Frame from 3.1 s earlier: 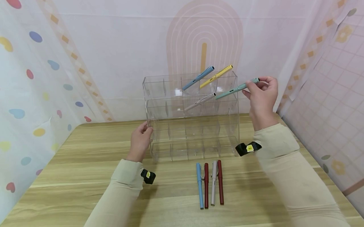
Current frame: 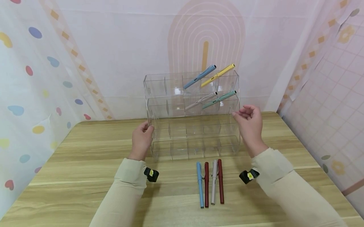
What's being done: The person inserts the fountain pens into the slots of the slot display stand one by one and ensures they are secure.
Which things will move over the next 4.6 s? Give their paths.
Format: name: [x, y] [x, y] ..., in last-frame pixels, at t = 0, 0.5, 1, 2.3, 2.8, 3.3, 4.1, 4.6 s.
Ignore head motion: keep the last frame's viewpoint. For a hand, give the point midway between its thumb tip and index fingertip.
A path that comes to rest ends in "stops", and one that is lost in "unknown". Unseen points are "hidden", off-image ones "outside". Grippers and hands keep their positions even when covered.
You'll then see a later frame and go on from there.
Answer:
dark red fountain pen: [221, 181] [221, 181] [221, 181] [222, 182] [224, 181] [228, 181] [227, 171] [228, 158]
right hand: [229, 110] [225, 133] [217, 153] [209, 163] [209, 162] [211, 161] [215, 149] [221, 136]

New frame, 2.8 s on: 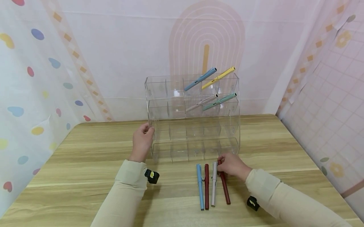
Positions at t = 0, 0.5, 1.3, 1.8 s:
dark red fountain pen: [224, 183] [228, 182] [227, 173] [228, 159]
right hand: [209, 164] [211, 163] [215, 151] [221, 138]

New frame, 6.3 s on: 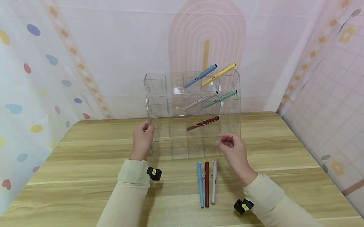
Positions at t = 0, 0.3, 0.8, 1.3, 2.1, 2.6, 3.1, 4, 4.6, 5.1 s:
pale gray fountain pen: [214, 182] [214, 182] [214, 182] [215, 182] [215, 183] [218, 185] [218, 182] [224, 158] [234, 136] [241, 119]
right hand: [210, 139] [208, 149] [206, 157] [204, 160] [203, 165] [204, 165] [205, 159] [218, 136] [236, 119] [248, 108]

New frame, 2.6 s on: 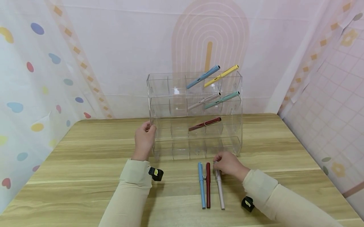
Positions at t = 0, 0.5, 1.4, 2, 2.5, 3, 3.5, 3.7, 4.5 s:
pale gray fountain pen: [220, 185] [220, 183] [226, 159] [236, 137] [244, 120] [242, 114] [232, 116] [229, 117] [223, 121]
right hand: [205, 165] [206, 159] [220, 137] [238, 120] [250, 109] [248, 105] [238, 108] [234, 109] [227, 114]

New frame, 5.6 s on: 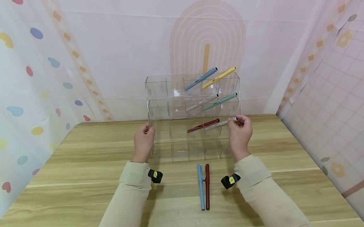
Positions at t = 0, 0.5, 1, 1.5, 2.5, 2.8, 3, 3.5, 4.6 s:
dark red fountain pen: [208, 187] [208, 187] [208, 187] [208, 187] [208, 187] [207, 187] [207, 187] [208, 186] [213, 173]
right hand: [223, 118] [228, 124] [224, 142] [210, 156] [197, 166] [196, 167] [196, 167] [195, 169] [205, 152]

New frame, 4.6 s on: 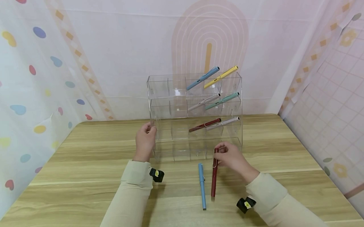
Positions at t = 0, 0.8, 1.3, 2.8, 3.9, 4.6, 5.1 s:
dark red fountain pen: [214, 173] [217, 149] [216, 142] [208, 144] [206, 146] stops
right hand: [206, 152] [218, 135] [220, 133] [209, 140] [208, 143] [210, 145] [207, 159]

